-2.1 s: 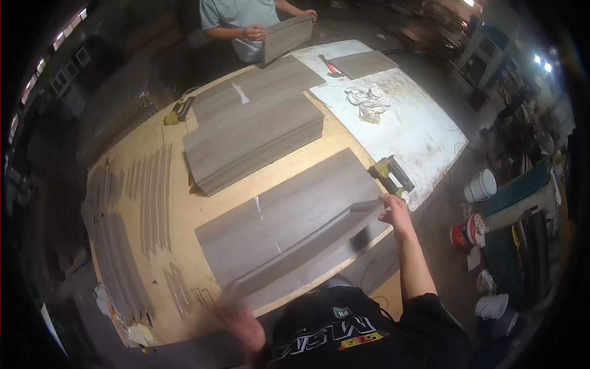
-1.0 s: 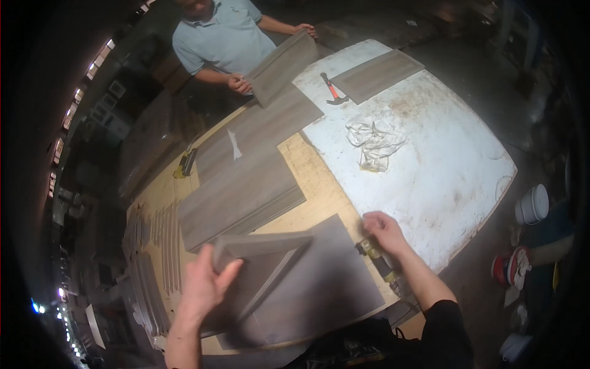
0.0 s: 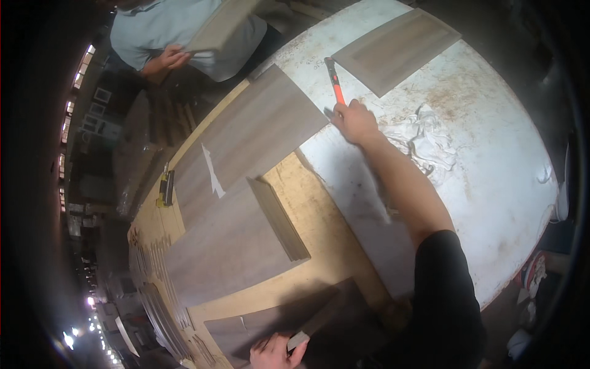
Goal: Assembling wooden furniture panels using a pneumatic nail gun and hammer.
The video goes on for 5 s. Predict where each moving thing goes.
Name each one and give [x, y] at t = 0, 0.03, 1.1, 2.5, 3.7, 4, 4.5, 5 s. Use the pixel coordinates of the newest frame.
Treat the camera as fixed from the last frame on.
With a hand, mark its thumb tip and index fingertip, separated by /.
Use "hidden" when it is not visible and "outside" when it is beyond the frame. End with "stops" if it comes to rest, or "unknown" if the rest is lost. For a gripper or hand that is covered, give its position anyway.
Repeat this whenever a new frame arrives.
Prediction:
grey wooden panel with trim frame: [309, 327] [311, 328] [302, 349] [282, 365] [296, 346] [294, 348] [295, 343] [286, 344]
claw hammer with orange handle: [337, 90] [339, 90] [384, 293] [368, 347] [372, 326] [369, 326] [380, 316] [419, 277]
left hand: [307, 339]/[293, 336] [308, 339]/[293, 336] [304, 338]/[300, 334] [304, 343]/[301, 340] [297, 346]/[295, 343] [295, 346]/[292, 344] [294, 346]/[291, 342] [267, 360]/[264, 356]
right hand: [333, 120]/[338, 113] [336, 118]/[341, 111] [364, 298]/[359, 277] [320, 347]/[324, 339] [345, 324]/[350, 320] [340, 325]/[346, 325] [353, 314]/[357, 311] [402, 272]/[400, 255]

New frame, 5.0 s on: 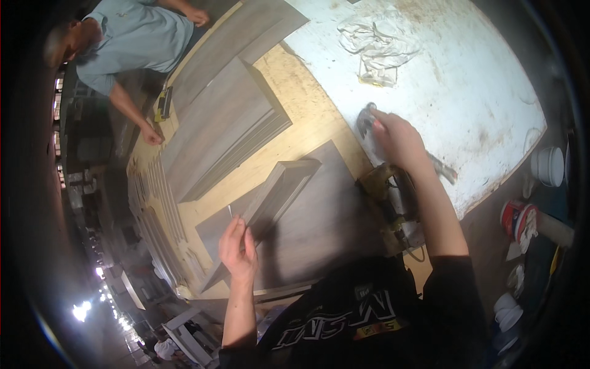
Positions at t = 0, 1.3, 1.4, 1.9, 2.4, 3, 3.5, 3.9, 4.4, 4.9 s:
grey wooden panel with trim frame: [267, 208] [252, 238] [252, 235] [274, 232] [280, 245] [280, 242] [299, 268] [294, 272] [458, 206] [499, 141]
claw hammer with orange handle: [398, 143] [380, 128] stops
left hand: [248, 231]/[244, 222] [205, 286]/[208, 288] [207, 285]/[212, 286] [224, 268]/[225, 261] [259, 286]/[244, 276] [252, 283]/[245, 277] [261, 290]/[260, 286] [233, 288]/[236, 279] [398, 185]/[404, 182] [450, 208]/[452, 205]
right hand: [379, 130]/[375, 116] [304, 177]/[308, 162] [309, 171]/[313, 154] [328, 184]/[336, 170] [360, 243]/[355, 222] [372, 235]/[363, 222] [383, 260]/[390, 254] [371, 262]/[372, 250] [485, 283]/[487, 269] [521, 212]/[517, 201]

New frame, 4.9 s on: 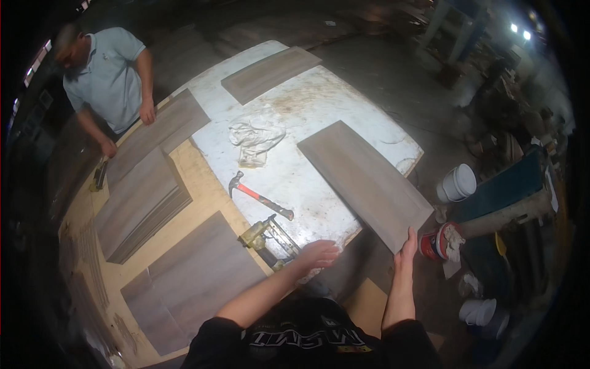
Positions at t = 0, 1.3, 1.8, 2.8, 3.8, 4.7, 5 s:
grey wooden panel with trim frame: [367, 183] [345, 152] stops
flat grey wooden panel: [136, 198] [136, 198] [136, 198] [199, 299] [214, 293] stops
long mitred trim strip: [99, 263] [99, 263] [99, 263] [99, 263] [100, 258] [110, 275] [118, 275]
left hand: [328, 245]/[332, 245] [190, 341]/[192, 335] [188, 351]/[191, 348] [162, 330]/[159, 321] [115, 294]/[109, 292] [127, 315]/[131, 310] [144, 343]/[140, 331]
right hand: [411, 227]/[406, 221] [269, 249]/[260, 237] [146, 210]/[152, 226] [227, 315]/[241, 316] [191, 325]/[190, 312] [151, 327]/[150, 315] [128, 312]/[133, 301]

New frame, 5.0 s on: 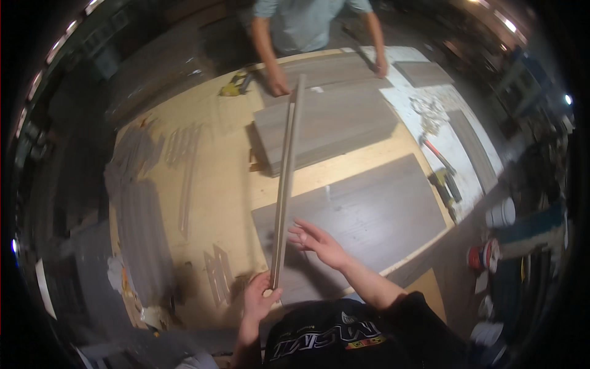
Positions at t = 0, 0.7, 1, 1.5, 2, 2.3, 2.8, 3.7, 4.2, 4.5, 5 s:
long mitred trim strip: [287, 184] [392, 211] [378, 216] [376, 201] [370, 201] [365, 199] [364, 199] [371, 207] [369, 212] [363, 208] [364, 205]
left hand: [280, 289]/[271, 273] [315, 266]/[316, 245] [346, 234]/[354, 221] [354, 231]/[354, 211] [346, 225]/[348, 205] [345, 223]/[345, 205] [346, 222]/[346, 204] [350, 219]/[354, 209] [350, 222]/[354, 212] [350, 224]/[350, 206] [346, 224]/[344, 207]
right hand: [304, 235]/[300, 223] [401, 204]/[387, 199] [393, 207]/[382, 217] [410, 186]/[415, 176] [405, 184]/[408, 174] [406, 185]/[408, 176] [407, 185]/[410, 177] [413, 193]/[416, 182] [416, 196]/[419, 185] [413, 189]/[414, 178] [409, 186]/[410, 178]

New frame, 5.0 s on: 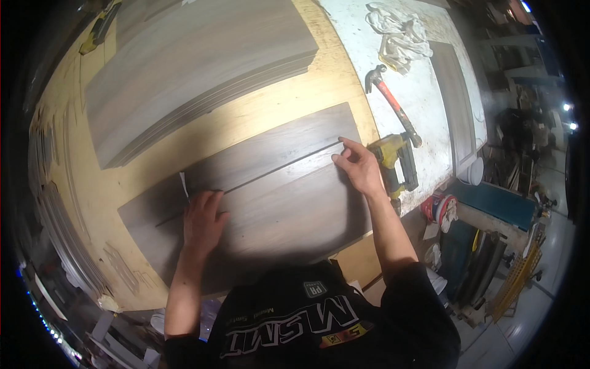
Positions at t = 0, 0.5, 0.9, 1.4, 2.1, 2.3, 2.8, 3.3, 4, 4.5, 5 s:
long mitred trim strip: [254, 184] [252, 181] [250, 177] [242, 186] [242, 186] [242, 186] [242, 186] [247, 174] [249, 185] [250, 196] [247, 183]
short mitred trim strip: [124, 266] [124, 266] [124, 266] [124, 266] [125, 253] [138, 274] [268, 257] [345, 170] [341, 169] [341, 169] [352, 188]
left hand: [224, 216]/[220, 194] [223, 211]/[219, 189] [237, 210]/[227, 186] [140, 272]/[130, 268] [131, 246]/[119, 240] [139, 267]/[129, 251] [247, 256]/[243, 232] [311, 166]/[314, 143] [312, 174]/[315, 149] [317, 173]/[321, 148] [299, 187]/[292, 161]
right hand: [335, 158]/[342, 142] [333, 155]/[341, 138] [359, 144]/[363, 129] [368, 203]/[375, 192] [236, 271]/[235, 258] [205, 283]/[203, 267] [265, 270]/[274, 243] [337, 184]/[350, 161] [331, 180]/[345, 159] [332, 179]/[345, 159] [351, 182]/[365, 162]

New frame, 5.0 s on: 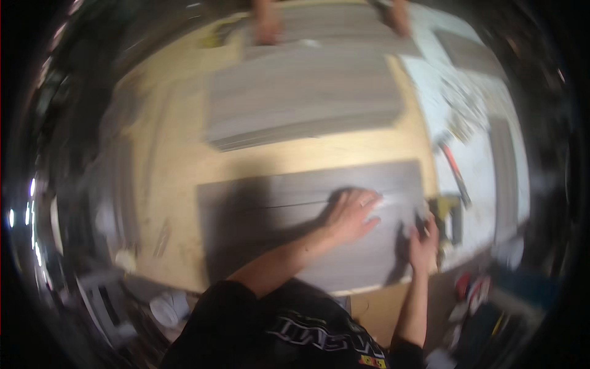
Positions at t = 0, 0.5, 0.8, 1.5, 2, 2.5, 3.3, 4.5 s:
long mitred trim strip: [154, 144] [154, 144] [149, 149] [298, 218] [343, 301] [347, 277] [343, 272] [325, 264]
left hand: [369, 218]/[370, 196] [163, 180]/[148, 174] [162, 187]/[161, 186] [254, 301]/[265, 285] [311, 302]/[322, 293] [308, 283]/[312, 267] [310, 279]/[316, 263] [245, 250]/[228, 237]
right hand: [409, 228]/[423, 215] [344, 302]/[356, 291] [307, 287]/[319, 274] [266, 272]/[278, 236] [343, 305]/[346, 285] [356, 280]/[360, 263] [359, 276]/[363, 261] [402, 244]/[417, 228]

